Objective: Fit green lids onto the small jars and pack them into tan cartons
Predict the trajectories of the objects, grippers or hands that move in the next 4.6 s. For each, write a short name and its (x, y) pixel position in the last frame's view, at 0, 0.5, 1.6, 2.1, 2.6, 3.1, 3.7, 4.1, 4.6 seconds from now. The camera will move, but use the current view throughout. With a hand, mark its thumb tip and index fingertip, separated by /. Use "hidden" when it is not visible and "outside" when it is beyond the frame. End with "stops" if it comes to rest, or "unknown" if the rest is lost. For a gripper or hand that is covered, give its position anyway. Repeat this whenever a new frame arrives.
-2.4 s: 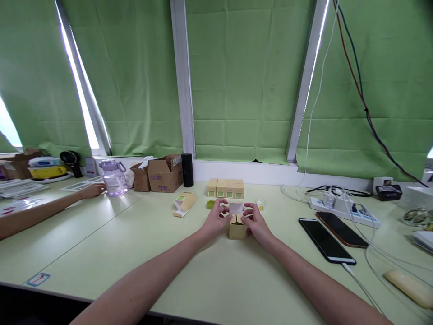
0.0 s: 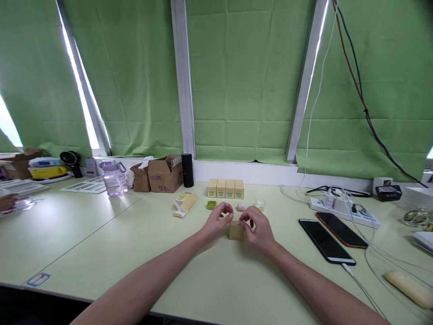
small tan carton: (236, 230) (236, 231) (236, 225) (238, 225) (241, 201) (253, 189) (249, 192) (247, 188) (246, 187)
left hand: (234, 215)/(232, 214) (233, 220)/(233, 214) (224, 215)/(226, 210) (223, 217)/(225, 211) (220, 215)/(223, 209) (221, 217)/(224, 210) (224, 218)/(227, 211) (225, 219)/(228, 213) (225, 221)/(230, 218)
right hand: (244, 223)/(243, 225) (244, 227)/(244, 230) (254, 222)/(248, 210) (249, 234)/(242, 213) (245, 210)/(244, 195) (253, 186)/(256, 183) (252, 198)/(251, 195) (247, 192)/(249, 189) (249, 187)/(247, 184)

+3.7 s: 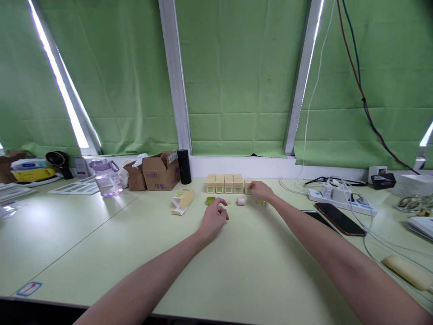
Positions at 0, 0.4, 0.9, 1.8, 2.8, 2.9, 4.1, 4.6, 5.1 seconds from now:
green square lid: (210, 200) (210, 200) (210, 200) (212, 201) (236, 207) (237, 209) (239, 207) stops
left hand: (224, 214)/(227, 207) (225, 215)/(229, 209) (226, 217)/(230, 213) (207, 200)/(208, 189) (232, 215)/(238, 199) (233, 216)/(238, 202) (233, 214)/(235, 202) (234, 211)/(233, 201) (234, 206)/(230, 202)
right hand: (252, 192)/(250, 189) (246, 186)/(248, 183) (248, 181)/(246, 179) (238, 229)/(233, 227) (240, 218)/(240, 203) (240, 218)/(240, 204) (242, 215)/(242, 200) (243, 211)/(241, 199) (241, 215)/(238, 199)

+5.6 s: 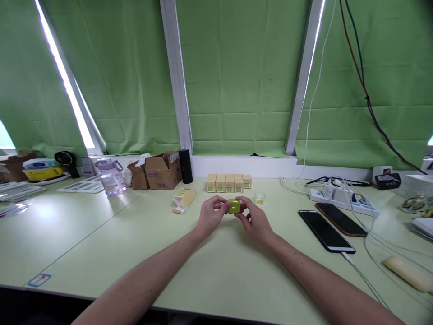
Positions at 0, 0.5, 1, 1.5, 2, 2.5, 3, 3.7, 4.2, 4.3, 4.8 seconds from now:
green square lid: (234, 207) (236, 204) (237, 204) (237, 209) (223, 197) (222, 197) (226, 200) (230, 203) (230, 204) (230, 205) (232, 207)
small cream plastic pin: (229, 202) (229, 202) (229, 202) (229, 202) (230, 207) (231, 212) (232, 217) (248, 202) (243, 204) (243, 205) (241, 206)
left hand: (231, 202)/(228, 205) (231, 203)/(230, 207) (232, 207)/(232, 209) (235, 216)/(236, 198) (225, 204)/(222, 191) (225, 205)/(220, 191) (228, 209)/(224, 194) (231, 211)/(228, 197) (231, 212)/(228, 198) (231, 213)/(228, 198) (233, 215)/(231, 201)
right hand: (239, 213)/(235, 201) (239, 211)/(237, 199) (240, 209)/(237, 200) (238, 208)/(235, 206) (238, 216)/(230, 210) (232, 211)/(226, 206) (239, 216)/(232, 219) (250, 196)/(249, 205) (245, 202)/(245, 201) (244, 203)/(245, 200) (242, 207)/(241, 204)

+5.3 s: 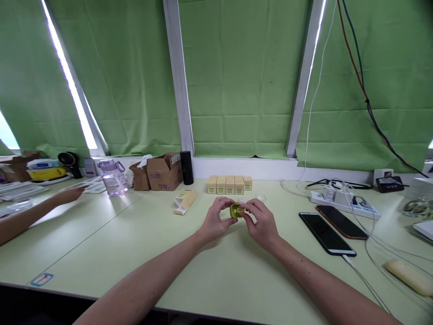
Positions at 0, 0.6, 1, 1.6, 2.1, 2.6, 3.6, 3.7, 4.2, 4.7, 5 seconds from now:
left hand: (236, 220)/(235, 205) (238, 222)/(239, 207) (239, 223)/(241, 207) (238, 222)/(241, 207) (237, 219)/(237, 201) (233, 209)/(234, 208) stops
right hand: (245, 212)/(239, 209) (245, 212)/(240, 214) (244, 212)/(240, 217) (244, 215)/(238, 215) (243, 217)/(236, 201) (245, 213)/(241, 201) stops

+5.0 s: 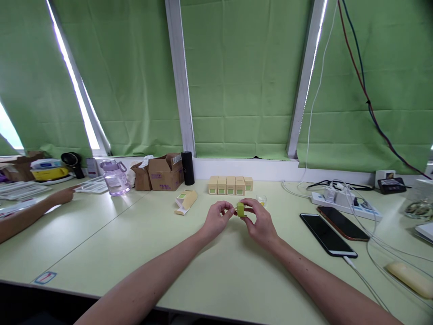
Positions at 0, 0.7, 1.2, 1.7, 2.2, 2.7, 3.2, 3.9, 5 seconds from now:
left hand: (235, 208)/(234, 212) (235, 208)/(234, 212) (230, 204)/(230, 206) (233, 215)/(234, 200) (234, 215)/(237, 203) (235, 216)/(237, 204) (235, 215)/(237, 203) (235, 215)/(238, 202) (233, 204)/(232, 208)

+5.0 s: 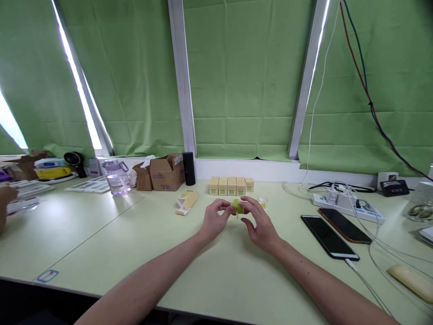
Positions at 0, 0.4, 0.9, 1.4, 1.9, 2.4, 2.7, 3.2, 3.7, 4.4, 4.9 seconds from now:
green square lid: (237, 207) (237, 212) (241, 209) (243, 209) (240, 213) (229, 201) (227, 201) (226, 201) (227, 201) (229, 202) (230, 204)
small white round insert: hidden hidden hidden hidden hidden (242, 205) (243, 204) (240, 196) (244, 203) stops
left hand: (234, 205)/(233, 209) (235, 204)/(232, 216) (232, 210)/(233, 203) (235, 215)/(235, 200) (238, 220)/(242, 205) (227, 203)/(227, 195) (223, 201)/(226, 196) (222, 199)/(225, 197) (224, 200)/(226, 197) (226, 201)/(229, 198) (228, 201)/(229, 199)
right hand: (246, 217)/(239, 203) (244, 218)/(238, 205) (243, 213)/(244, 203) (247, 210)/(244, 203) (246, 207)/(244, 201) (250, 212)/(245, 205) (248, 209)/(243, 200) (240, 199)/(240, 197) (246, 202)/(243, 204) (245, 208)/(246, 203) (243, 207)/(243, 204)

